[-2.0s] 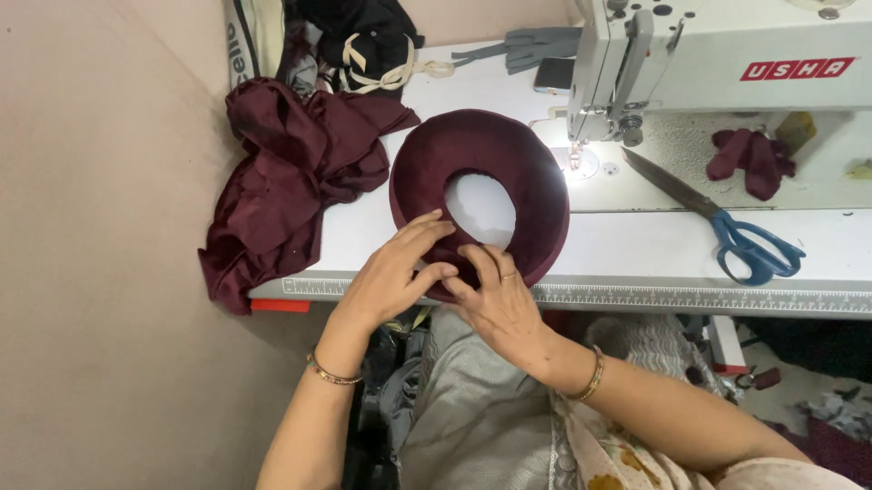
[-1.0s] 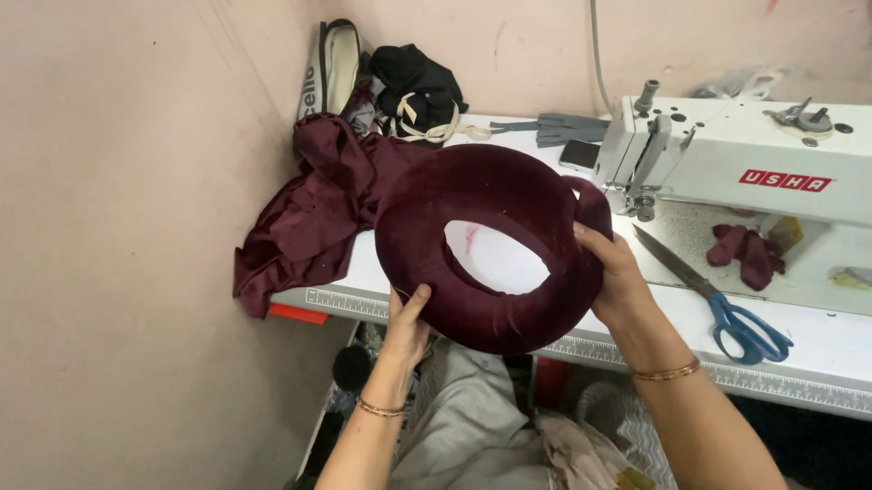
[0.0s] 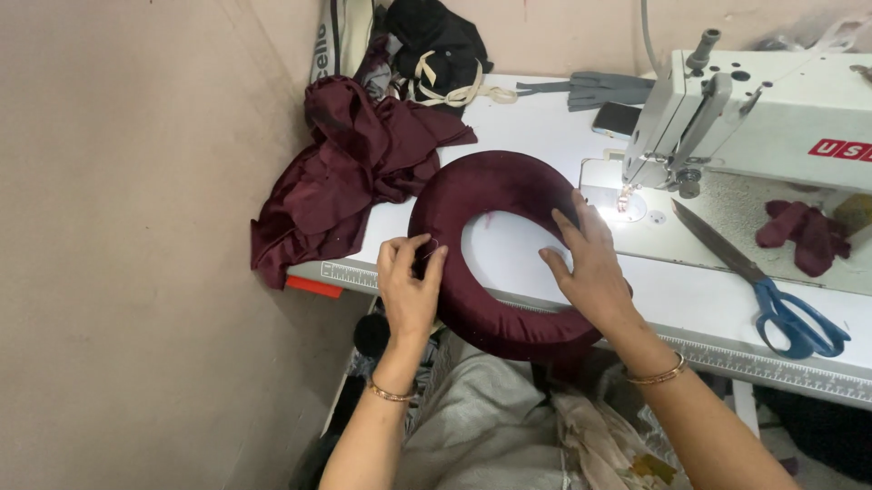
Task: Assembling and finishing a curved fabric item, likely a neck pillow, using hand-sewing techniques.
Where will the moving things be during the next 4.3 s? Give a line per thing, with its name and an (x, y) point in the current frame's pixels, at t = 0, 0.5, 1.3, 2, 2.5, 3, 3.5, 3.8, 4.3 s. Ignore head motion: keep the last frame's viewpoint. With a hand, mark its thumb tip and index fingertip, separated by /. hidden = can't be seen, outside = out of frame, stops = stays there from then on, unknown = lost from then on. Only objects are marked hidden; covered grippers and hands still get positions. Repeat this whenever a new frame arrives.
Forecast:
maroon velvet curved neck pillow: (439, 229) (434, 238) (437, 226) (429, 225) (472, 215) (482, 207) (483, 202) stops
left hand: (440, 249)/(423, 238) (316, 304)/(311, 295) (524, 371)/(518, 323) (449, 302)/(390, 269) (456, 242)/(444, 203) (481, 251)/(482, 214) (466, 228)/(480, 212) (476, 231)/(480, 215) (464, 263)/(447, 241)
right hand: (542, 253)/(556, 213) (564, 226)/(583, 191) (537, 386)/(533, 285) (553, 364)/(550, 322) (517, 332)/(504, 301) (498, 337)/(494, 330) (509, 330)/(507, 326) (498, 367)/(507, 333) (504, 363)/(511, 324)

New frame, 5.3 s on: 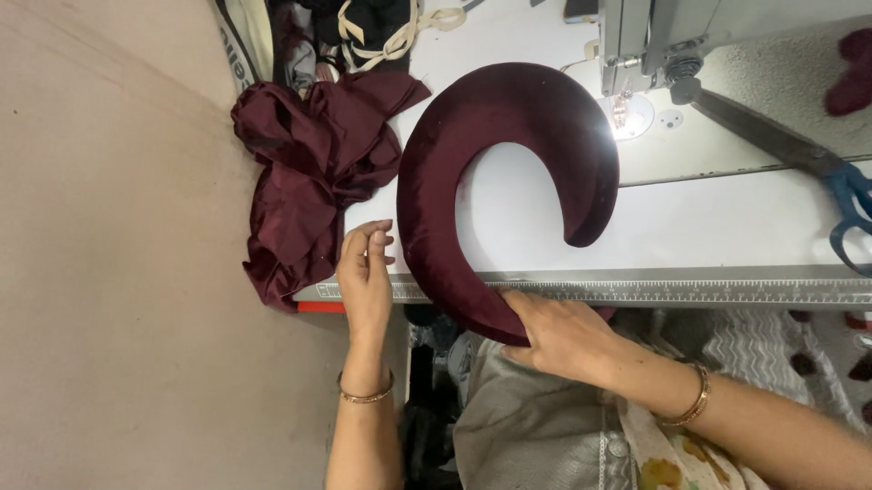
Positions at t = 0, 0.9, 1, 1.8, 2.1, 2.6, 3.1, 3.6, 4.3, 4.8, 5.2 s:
maroon velvet curved neck pillow: (431, 169) (443, 166) (441, 167) (442, 164) (441, 178) (447, 175) (446, 170) (444, 170) (437, 176) (430, 185) (420, 208)
left hand: (382, 231)/(390, 223) (412, 207)/(406, 209) (409, 217)/(404, 219) (407, 168)/(400, 164) (403, 158)/(401, 155) (434, 178)/(411, 150) (420, 175)/(406, 149) (460, 241)/(454, 199) (391, 217)/(382, 188) (460, 255)/(387, 224) (456, 258)/(380, 230)
right hand: (504, 352)/(508, 296) (539, 347)/(522, 300) (538, 347)/(522, 283) (514, 332)/(495, 259) (520, 355)/(494, 285) (508, 357)/(538, 300) (497, 350)/(524, 319) (558, 375)/(560, 329) (541, 364)/(540, 308) (508, 312)/(524, 276) (407, 195)/(409, 182)

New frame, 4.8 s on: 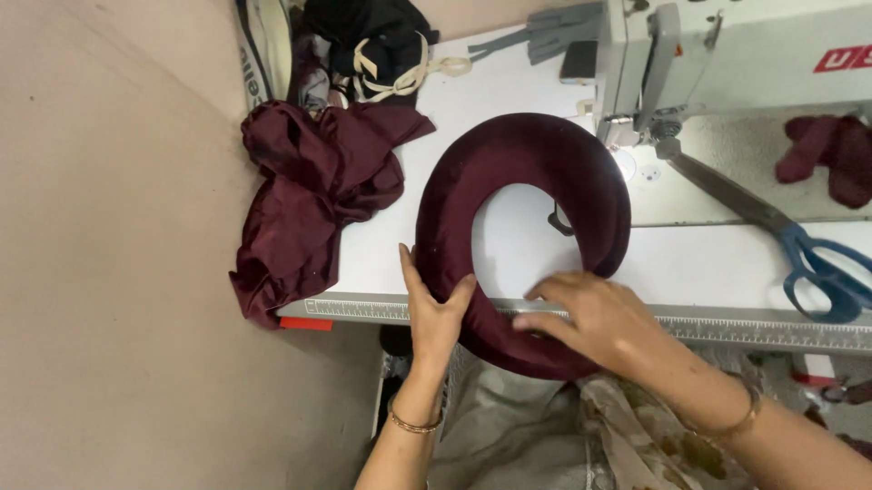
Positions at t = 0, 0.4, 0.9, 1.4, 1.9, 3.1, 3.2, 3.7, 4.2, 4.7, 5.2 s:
maroon velvet curved neck pillow: (448, 207) (438, 228) (431, 226) (432, 220) (437, 205) (448, 188) (447, 188) (447, 191) (448, 193) (433, 193) (439, 185)
left hand: (473, 277)/(400, 243) (469, 280)/(392, 248) (460, 288)/(400, 250) (453, 296)/(404, 251) (469, 287)/(407, 250) (456, 201)/(416, 180) (461, 208)/(402, 169) (459, 217)/(412, 172) (452, 210)/(423, 186) (435, 250)/(410, 212) (415, 246)/(400, 215)
right hand: (521, 335)/(534, 302) (427, 215)/(429, 202) (440, 202)/(434, 196) (447, 194)/(440, 183) (496, 164)/(519, 101) (491, 164)/(510, 118) (488, 159)/(497, 98) (504, 173)/(478, 110) (554, 180)/(527, 107) (464, 335)/(478, 254) (543, 370)/(538, 320)

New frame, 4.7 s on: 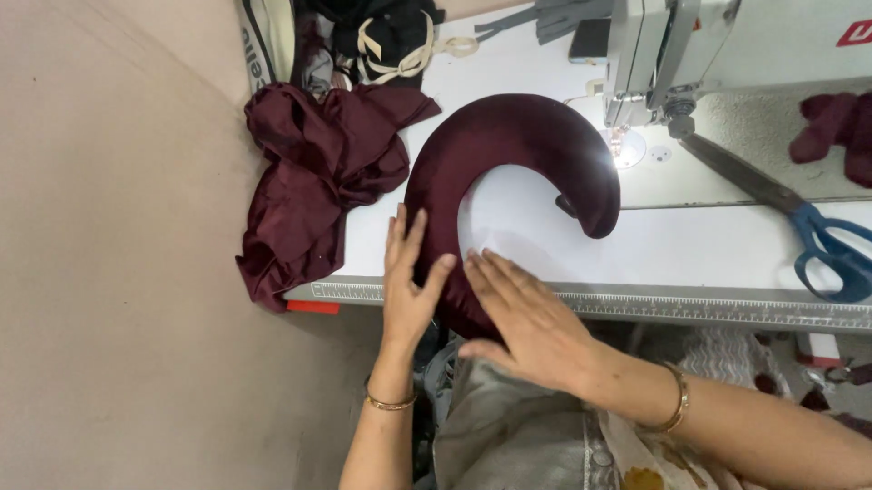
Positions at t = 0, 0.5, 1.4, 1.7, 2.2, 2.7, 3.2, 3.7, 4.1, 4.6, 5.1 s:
maroon velvet curved neck pillow: (435, 188) (441, 180) (432, 187) (416, 190) (417, 208) (407, 203) (392, 207) (387, 206) (385, 208) (414, 202) (432, 177)
left hand: (437, 247)/(411, 208) (416, 243)/(400, 210) (477, 354)/(486, 326) (488, 345)/(508, 315) (489, 342)/(485, 324) (499, 338)/(491, 309) (504, 358)/(497, 341) (464, 329)/(459, 315) (450, 316)/(458, 312) (457, 296)/(458, 310) (450, 302)/(463, 294)
right hand: (465, 335)/(480, 252) (544, 371)/(540, 320) (594, 211)/(555, 177) (562, 213)/(529, 196) (541, 274)/(505, 265) (550, 344)/(506, 269) (515, 292)/(504, 282) (507, 342)/(470, 298) (516, 256)/(488, 236) (452, 359)/(435, 275) (477, 265)/(465, 249)

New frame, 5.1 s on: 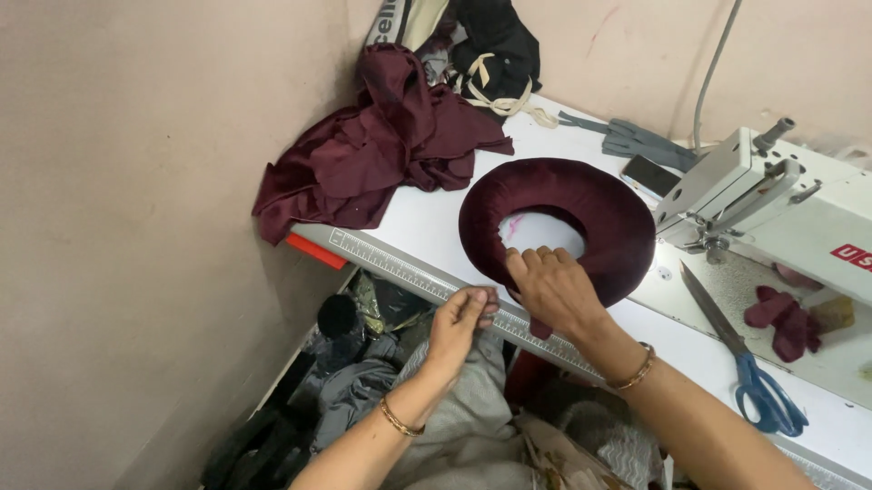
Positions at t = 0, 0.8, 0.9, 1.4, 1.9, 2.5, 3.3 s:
maroon velvet curved neck pillow: (531, 185) (483, 255) (483, 257) (477, 248) (509, 247) (497, 233) (505, 238)
left hand: (484, 295)/(493, 295) (486, 292)/(451, 263) (491, 293)/(450, 263) (472, 268)/(443, 244) (545, 252)/(562, 213) (544, 216)/(527, 203) (522, 214)/(513, 175)
right hand: (522, 275)/(523, 256) (620, 268)/(605, 265) (622, 275)/(606, 268) (620, 277)/(615, 271) (636, 282)/(661, 256) (637, 295)/(659, 256) (611, 308)/(627, 260)

